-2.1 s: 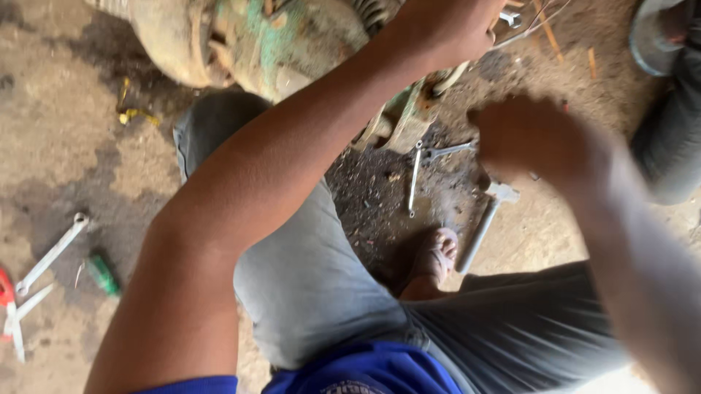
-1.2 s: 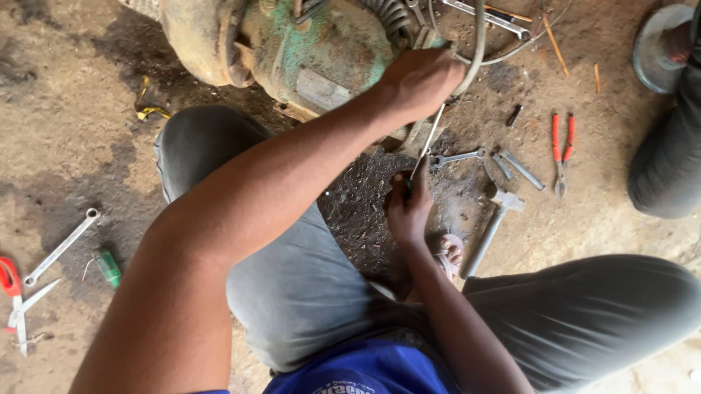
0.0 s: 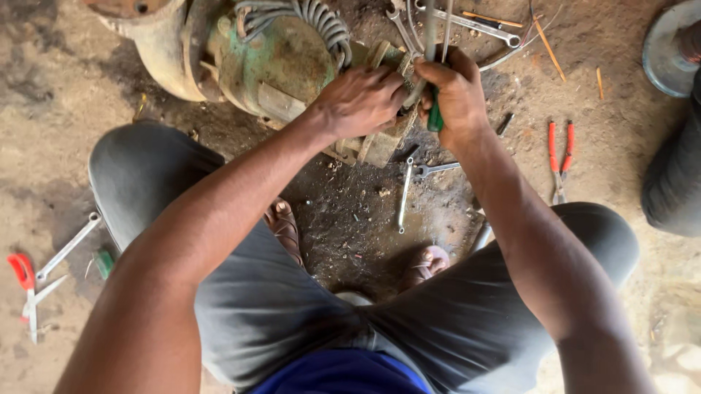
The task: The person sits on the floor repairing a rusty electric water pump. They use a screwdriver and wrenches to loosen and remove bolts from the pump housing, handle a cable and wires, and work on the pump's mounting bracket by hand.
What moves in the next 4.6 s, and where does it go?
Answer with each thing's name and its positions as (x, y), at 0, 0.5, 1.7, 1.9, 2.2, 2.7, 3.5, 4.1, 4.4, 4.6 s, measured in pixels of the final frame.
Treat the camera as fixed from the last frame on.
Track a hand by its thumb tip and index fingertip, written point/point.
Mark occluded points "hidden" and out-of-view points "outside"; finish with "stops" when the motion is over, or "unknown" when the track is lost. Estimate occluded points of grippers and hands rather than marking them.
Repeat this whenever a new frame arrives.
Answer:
green-handled long screwdriver: (441, 68) (482, 88) (428, 97) (429, 101) (433, 100) (425, 99) (415, 124) (416, 125) (421, 131) (420, 131)
grey power cable: (430, 38) (476, 75) (455, 49) (457, 46) (451, 45) (452, 51) (444, 42) (438, 50) (451, 53) (448, 57)
left hand: (393, 101)/(391, 87) (388, 91)/(389, 82) (394, 104)/(390, 102) (388, 102)/(388, 106) (387, 107)/(389, 95) (395, 92)/(388, 84) (392, 103)/(383, 96) (406, 100)/(403, 101) (405, 86)/(392, 95) (407, 84)/(392, 91)
right hand: (417, 61)/(424, 65) (448, 86)/(450, 92) (410, 116)/(412, 108) (412, 113)/(415, 111) (421, 104)/(424, 108) (407, 125)/(420, 111) (426, 98)/(423, 103) (417, 106)/(422, 105) (422, 108)/(425, 110) (415, 113)/(417, 108)

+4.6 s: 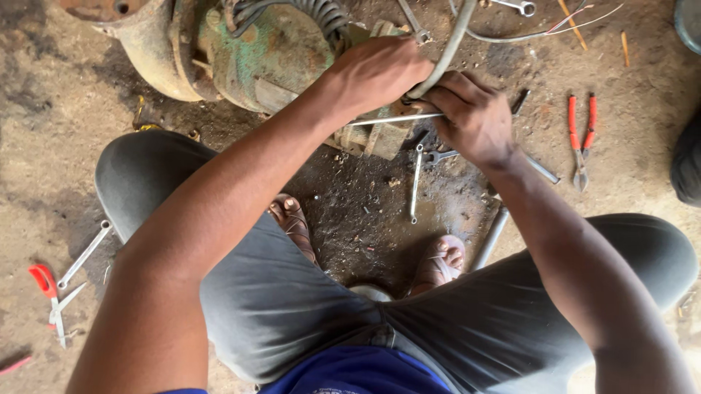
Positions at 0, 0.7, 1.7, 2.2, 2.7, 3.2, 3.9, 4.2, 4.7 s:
green-handled long screwdriver: (429, 116) (416, 130) (504, 106) (504, 77) (510, 172) (441, 177) (415, 168) (398, 163) (456, 176)
grey power cable: (458, 33) (436, 43) (525, 91) (513, 64) (500, 61) stops
left hand: (413, 65)/(397, 74) (385, 66)/(379, 57) (394, 85)/(394, 65) (381, 99)/(383, 87) (419, 35)/(422, 50) (457, 63)/(457, 59) (464, 53)/(451, 66) (421, 90)/(416, 103) (402, 201)/(396, 194)
right hand: (423, 98)/(426, 92) (424, 104)/(419, 94) (484, 102)/(473, 120) (482, 74)/(468, 93) (507, 213)/(499, 160) (449, 212)/(442, 170) (399, 184)/(405, 157) (385, 176)/(409, 144) (464, 182)/(455, 157)

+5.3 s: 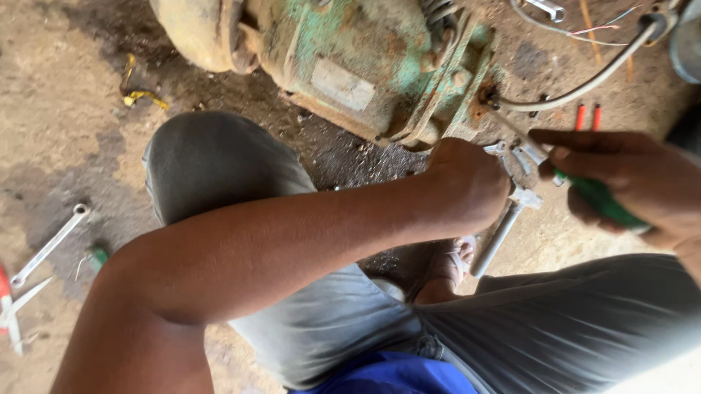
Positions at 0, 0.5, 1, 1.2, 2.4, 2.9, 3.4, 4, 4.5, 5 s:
green-handled long screwdriver: (545, 160) (432, 172) (489, 164) (418, 159) (474, 196) (550, 123) (466, 168) (565, 155) (414, 127) (425, 160)
left hand: (465, 211)/(457, 195) (452, 145)/(432, 137) (476, 120)/(467, 127) (436, 131)/(416, 127) (450, 175)/(439, 170) (502, 232)/(477, 221) (443, 135)/(420, 129) (516, 128)/(507, 154) (402, 115)/(386, 108) (447, 154)/(416, 152)
right hand: (555, 157)/(528, 149) (429, 161)/(443, 152) (479, 144)/(466, 158) (401, 169)/(399, 173) (478, 215)/(446, 217) (569, 139)/(562, 129) (447, 189)/(456, 172) (557, 126)/(541, 136) (386, 120)/(391, 118) (397, 201)/(391, 190)

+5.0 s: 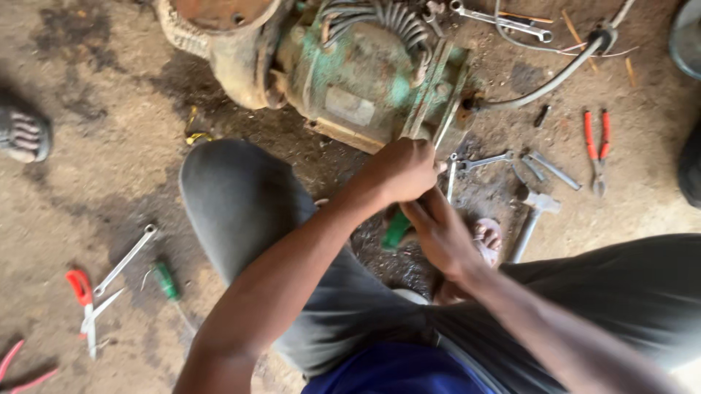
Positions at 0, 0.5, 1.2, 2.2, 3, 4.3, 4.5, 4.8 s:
green-handled long screwdriver: (427, 164) (425, 33) (455, 69) (510, 119) (558, 132) (695, 190) (668, 187) (642, 123)
grey power cable: (565, 72) (579, 67) (595, 60) (636, 36) outside outside outside outside
left hand: (446, 157)/(420, 160) (426, 48)/(417, 55) (464, 77)/(443, 85) (517, 119)/(511, 120) (576, 188)/(540, 146) outside/(655, 186) (679, 201)/(630, 193) (670, 123)/(650, 125)
right hand: (405, 201)/(401, 194) (472, 114)/(471, 103) (602, 87)/(607, 67) (567, 69)/(572, 62) (567, 185)/(572, 163) outside (686, 136)/outside (694, 87)/outside

